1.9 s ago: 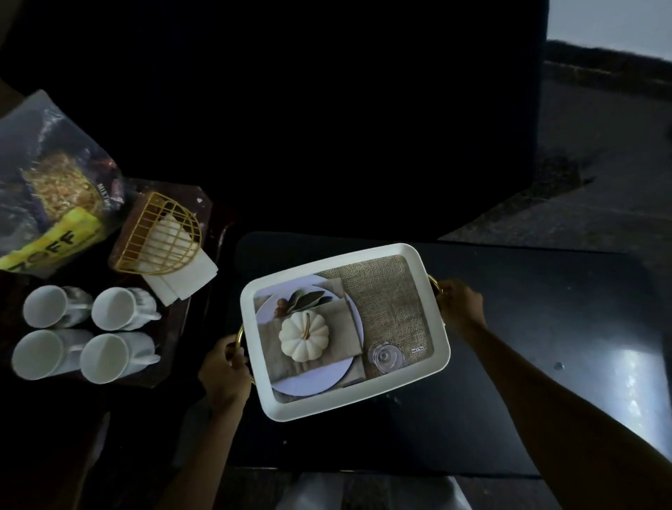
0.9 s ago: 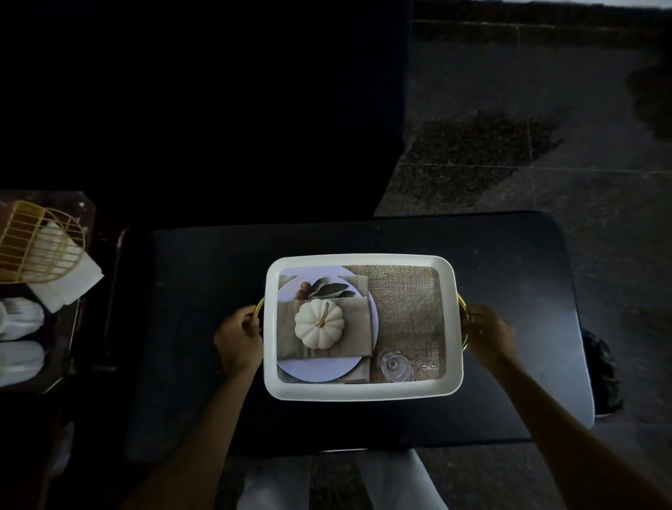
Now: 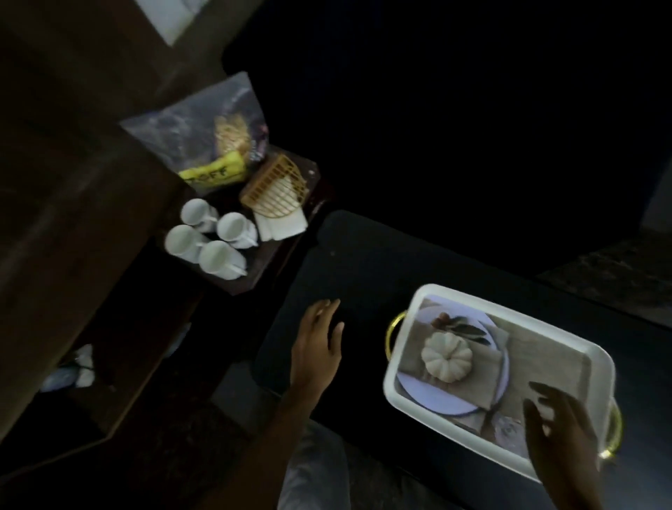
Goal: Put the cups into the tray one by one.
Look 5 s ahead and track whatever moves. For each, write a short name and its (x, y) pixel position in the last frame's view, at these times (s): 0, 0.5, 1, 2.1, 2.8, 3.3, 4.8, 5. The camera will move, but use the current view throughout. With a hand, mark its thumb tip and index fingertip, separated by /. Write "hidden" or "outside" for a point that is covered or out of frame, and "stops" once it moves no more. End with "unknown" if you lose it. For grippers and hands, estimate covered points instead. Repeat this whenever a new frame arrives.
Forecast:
large white cup: (220, 260) (220, 260) (222, 261) (385, 355) (415, 383) stops
left hand: (339, 322)/(336, 300) (180, 288)/(182, 278) (189, 262)/(199, 256) (348, 335)/(369, 337) (388, 361)/(406, 368) (378, 360)/(392, 359) (223, 247)/(224, 235) (217, 246)/(218, 232)
right hand: (528, 411)/(535, 393) (287, 298)/(285, 286) (237, 275)/(232, 263) (406, 375)/(403, 369) (437, 402)/(436, 397) (438, 414)/(436, 388) (246, 242)/(251, 238) (246, 243)/(249, 239)

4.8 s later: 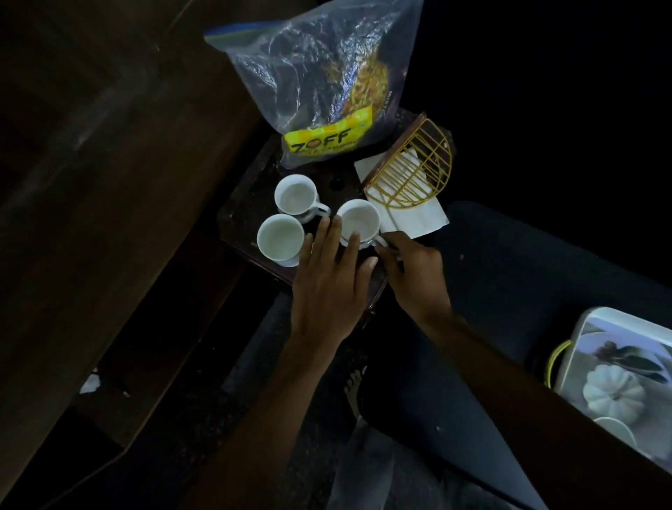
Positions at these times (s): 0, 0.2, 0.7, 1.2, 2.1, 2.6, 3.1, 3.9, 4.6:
small white cup: (358, 223) (361, 228) (443, 304) (636, 383) (611, 390) stops
left hand: (367, 256)/(350, 233) (361, 255)/(350, 231) (422, 289)/(426, 283) (616, 371)/(609, 358) (594, 380)/(585, 369) (596, 380)/(587, 364) (531, 384)/(509, 338) (283, 266)/(260, 231) (253, 248)/(261, 236)
right hand: (382, 245)/(383, 238) (387, 248)/(386, 241) (482, 326)/(478, 315) outside/(667, 391) (647, 406)/(638, 396) (650, 413)/(640, 393) (564, 388)/(581, 336) (325, 280)/(338, 240) (323, 253)/(316, 245)

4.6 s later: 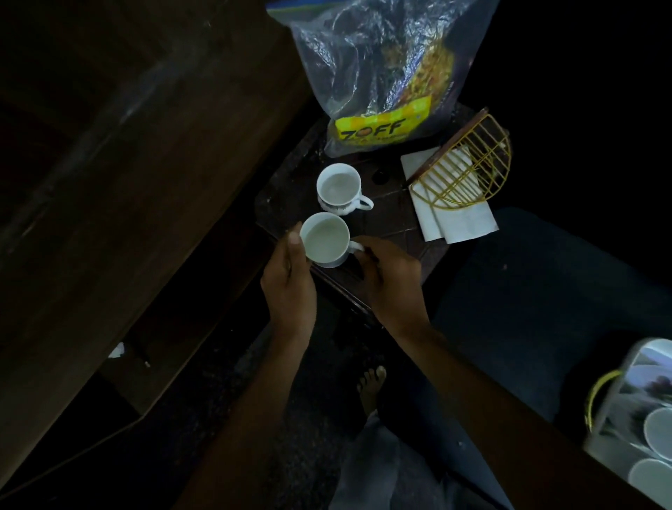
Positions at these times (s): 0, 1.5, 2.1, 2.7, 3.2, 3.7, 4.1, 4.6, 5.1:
large white cup: (326, 240) outside outside outside stops
small white cup: (340, 187) (340, 187) (340, 187) (340, 187) (340, 187) (340, 187) (340, 187) (344, 192) (428, 267)
left hand: (292, 237)/(300, 226) outside outside outside (623, 450)/(593, 390) (428, 314)/(409, 268) (335, 208)/(319, 179) (321, 188)/(337, 181) (407, 269)/(413, 266)
right hand: (363, 250)/(356, 240) outside outside outside (665, 466)/outside (461, 329)/(498, 279) (378, 236)/(394, 204) (371, 207)/(368, 197) (471, 285)/(463, 273)

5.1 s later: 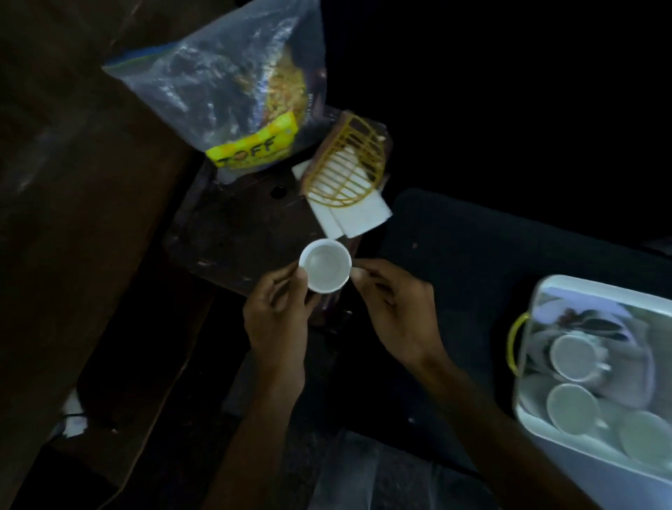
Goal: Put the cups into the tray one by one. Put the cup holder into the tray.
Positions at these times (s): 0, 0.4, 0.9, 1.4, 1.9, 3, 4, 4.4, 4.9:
small white cup: (324, 265) (555, 352) outside (644, 377) stops
gold wire holder with wooden base: (344, 161) (344, 161) (344, 161) (344, 161) (344, 161) (353, 160) (588, 349) outside outside
left hand: (300, 272)/(303, 267) (527, 355)/(526, 349) (634, 371)/(633, 363) (607, 374)/(613, 367) (560, 352)/(567, 336) (381, 189)/(356, 128) outside/(627, 315) outside outside
right hand: (357, 272)/(350, 263) (592, 368)/(600, 368) outside outside outside (403, 312)/(436, 277) outside outside outside

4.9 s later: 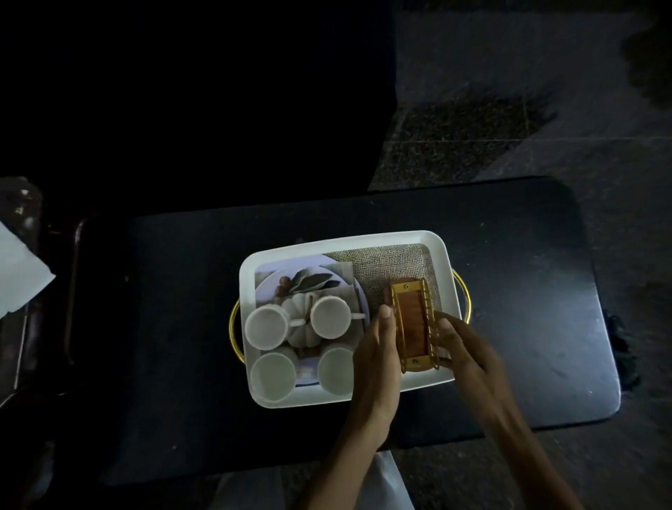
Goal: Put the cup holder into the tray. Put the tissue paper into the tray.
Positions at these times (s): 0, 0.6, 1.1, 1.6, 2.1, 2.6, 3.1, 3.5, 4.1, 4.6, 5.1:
white tissue paper: (19, 271) (19, 271) (19, 271) (19, 271) (19, 271) (4, 266) (31, 316) (129, 310) (335, 300) (431, 321) (422, 319)
left hand: (392, 307)/(407, 300) (402, 317)/(414, 307) (294, 336)/(278, 289) (79, 348)/(59, 309) outside outside outside (58, 316)/(64, 304) (276, 266)/(267, 247) (425, 279)/(418, 245) (421, 287)/(408, 259)
right hand: (448, 328)/(428, 315) (441, 324)/(419, 321) (310, 326)/(340, 276) (114, 342)/(149, 276) outside/(43, 249) (24, 277)/(48, 267) (48, 325)/(50, 317) (134, 305)/(145, 292) (343, 317)/(344, 306) (424, 351)/(435, 327) (409, 356)/(425, 338)

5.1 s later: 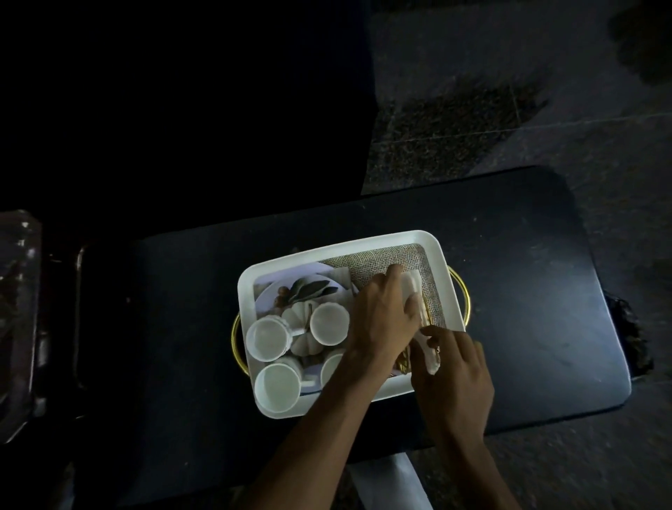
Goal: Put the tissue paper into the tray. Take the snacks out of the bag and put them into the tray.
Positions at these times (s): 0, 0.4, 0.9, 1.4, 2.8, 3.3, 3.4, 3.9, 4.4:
clear zip bag of snacks: outside outside outside outside outside (134, 412) (132, 418) (151, 439) (246, 413)
left hand: (416, 288)/(401, 260) (335, 307)/(325, 277) (178, 354)/(145, 312) outside outside outside unknown
right hand: (411, 357)/(425, 337) (367, 328)/(373, 300) (173, 357)/(216, 283) outside/(33, 314) outside outside outside outside unknown

